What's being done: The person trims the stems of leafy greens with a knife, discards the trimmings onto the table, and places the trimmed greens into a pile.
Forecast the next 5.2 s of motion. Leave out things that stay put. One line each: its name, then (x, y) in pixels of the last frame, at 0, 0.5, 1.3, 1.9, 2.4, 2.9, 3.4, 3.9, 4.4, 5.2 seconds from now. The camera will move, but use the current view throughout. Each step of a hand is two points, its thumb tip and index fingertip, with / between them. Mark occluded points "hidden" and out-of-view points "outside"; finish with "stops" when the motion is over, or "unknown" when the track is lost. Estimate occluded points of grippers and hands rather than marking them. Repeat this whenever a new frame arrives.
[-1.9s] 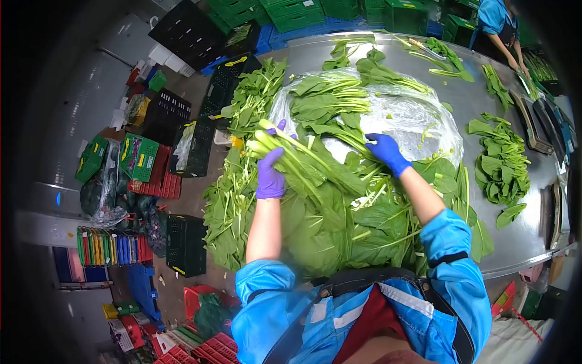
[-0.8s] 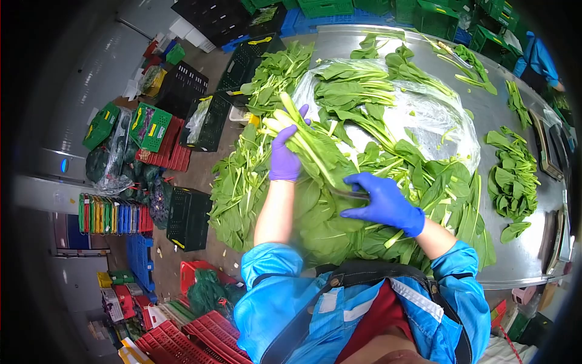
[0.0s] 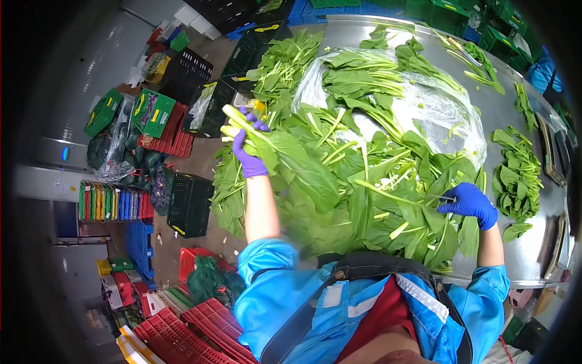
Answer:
curved knife with wooden handle: (446, 198) hidden hidden hidden hidden (433, 162) (444, 161) (446, 167) (422, 160) (414, 179)
bunch of leafy greens: (286, 164) (385, 162) (518, 174) (517, 150) (517, 150) hidden hidden hidden hidden hidden
small bunch of leafy greens: (375, 113) (375, 113) (375, 113) (395, 120) (376, 186) (382, 198) (357, 123) hidden hidden hidden
bunch of leafy greens: (362, 85) (362, 85) (362, 85) (362, 85) (362, 85) (362, 85) (362, 85) (363, 86) (358, 179) (371, 193)
left hand: (244, 132)/(244, 109) (375, 115)/(374, 102) (402, 131)/(403, 122) (411, 130)/(408, 113) (396, 191)/(394, 172) (382, 157)/(381, 139) (352, 67)/(359, 69) (384, 87)/(385, 84) (385, 170)/(388, 154) (399, 180)/(405, 164)
right hand: (440, 207)/(444, 199) (390, 159)/(398, 116) (521, 161)/(532, 169) (440, 157)/(440, 143) (416, 176)/(412, 168) (410, 172)/(406, 172) (429, 166)/(424, 163) (434, 168)/(429, 164) (405, 162)/(406, 151) (414, 182)/(413, 173)

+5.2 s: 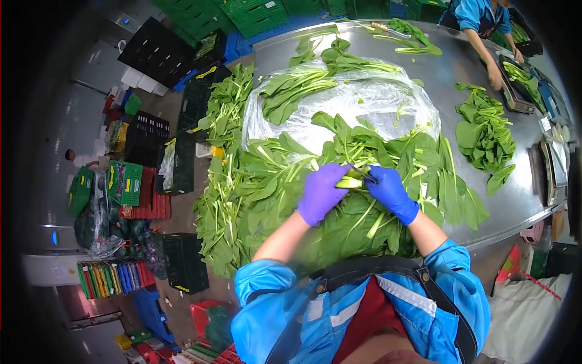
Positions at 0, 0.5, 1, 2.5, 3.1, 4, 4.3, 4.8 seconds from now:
curved knife with wooden handle: (366, 177) (382, 169) (414, 167) (376, 166) (367, 157) (416, 141) (400, 139) (369, 164)
bunch of leafy greens: (327, 205) (329, 205) (307, 207) (326, 203) (332, 193) hidden hidden hidden
bunch of long-stemmed greens: (293, 91) (293, 91) (293, 91) (293, 91) (293, 91) (289, 92) (283, 116) (326, 206)
left hand: (349, 183)/(349, 166) (351, 185)/(349, 172) (331, 194)/(331, 184) (345, 190)/(337, 171) (355, 184)/(355, 165) (301, 88)/(300, 84) (302, 120)/(302, 115) (339, 204)/(342, 191)
right hand: (367, 179)/(364, 171) (365, 176)/(361, 160) (402, 177)/(393, 169) (361, 176)/(359, 165) (356, 173)/(354, 166) (404, 147)/(403, 141) (387, 147)/(385, 138) (353, 173)/(351, 166)

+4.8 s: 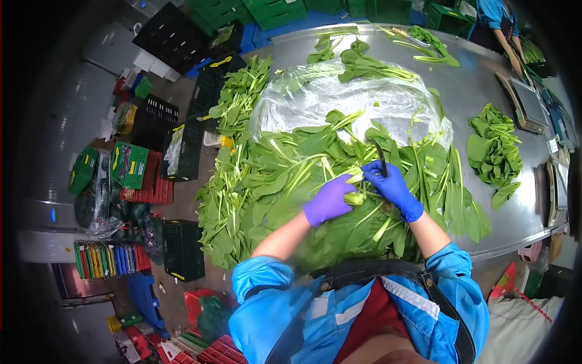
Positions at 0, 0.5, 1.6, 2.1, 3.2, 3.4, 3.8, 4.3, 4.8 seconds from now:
curved knife with wooden handle: (383, 167) (391, 177) hidden (358, 171) hidden hidden hidden hidden (403, 73)
bunch of long-stemmed greens: (336, 205) (333, 201) (330, 196) (333, 196) (312, 151) (363, 133) (465, 133) (486, 137) (493, 144)
clear plastic sheet: (350, 107) (350, 107) (350, 107) (350, 107) (350, 107) (350, 107) (350, 107) (352, 102) (341, 100)
left hand: (349, 204)/(353, 191) (347, 209)/(353, 197) (336, 193)/(344, 172) (337, 203)/(345, 182) (304, 122)/(314, 98) (360, 101)/(365, 86) (437, 120)/(427, 102) (326, 91)/(322, 81) (318, 118)/(321, 116)
right hand: (367, 175)/(365, 167) (381, 181)/(376, 170) (363, 170)/(361, 160) (365, 173)/(353, 155) (391, 141)/(396, 115) (375, 148)/(379, 112) (479, 132)/(473, 130) (475, 118)/(484, 108) (400, 81)/(402, 70)

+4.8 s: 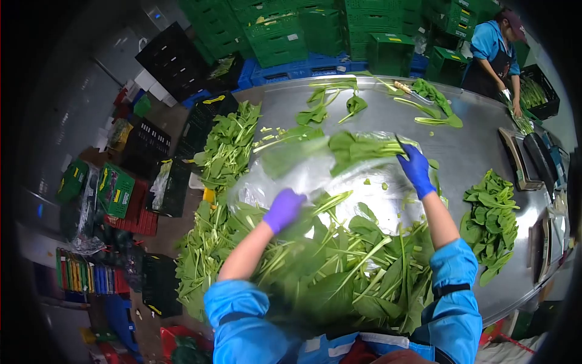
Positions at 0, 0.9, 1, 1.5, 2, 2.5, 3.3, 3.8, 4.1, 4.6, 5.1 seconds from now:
curved knife with wooden handle: (403, 148) (369, 229) (363, 240) (331, 294) (366, 204) (381, 222) (414, 263) (376, 297) (356, 313) (364, 321) hidden
clear plastic sheet: (327, 177) (327, 235) (303, 183) (330, 186) stops
bunch of broad-leaved greens: (366, 149) (418, 228) (480, 193) (307, 307) (333, 297) (333, 297) (333, 297) hidden hidden hidden hidden
bunch of pale-stemmed greens: hidden hidden hidden (287, 188) (298, 191) (245, 251) (310, 285) (331, 290) (331, 290) (331, 290) (345, 259)
left hand: (299, 202)/(302, 199) (271, 242)/(278, 236) (250, 124)/(251, 119) (322, 213)/(333, 194) (289, 195)/(295, 173) (226, 254)/(233, 228) (300, 295)/(307, 269) (345, 306)/(349, 291) (333, 337)/(342, 323) (322, 332)/(317, 314) (350, 270)/(348, 258)
right hand: (398, 159)/(402, 145) (432, 244)/(430, 231) (466, 218)/(468, 207) (347, 307)/(336, 286) (374, 211)/(366, 182) (398, 178)/(395, 164) (392, 271)/(396, 254) (375, 305)/(377, 292) (355, 320)/(351, 309) (343, 333)/(344, 329) (373, 310)/(379, 293)

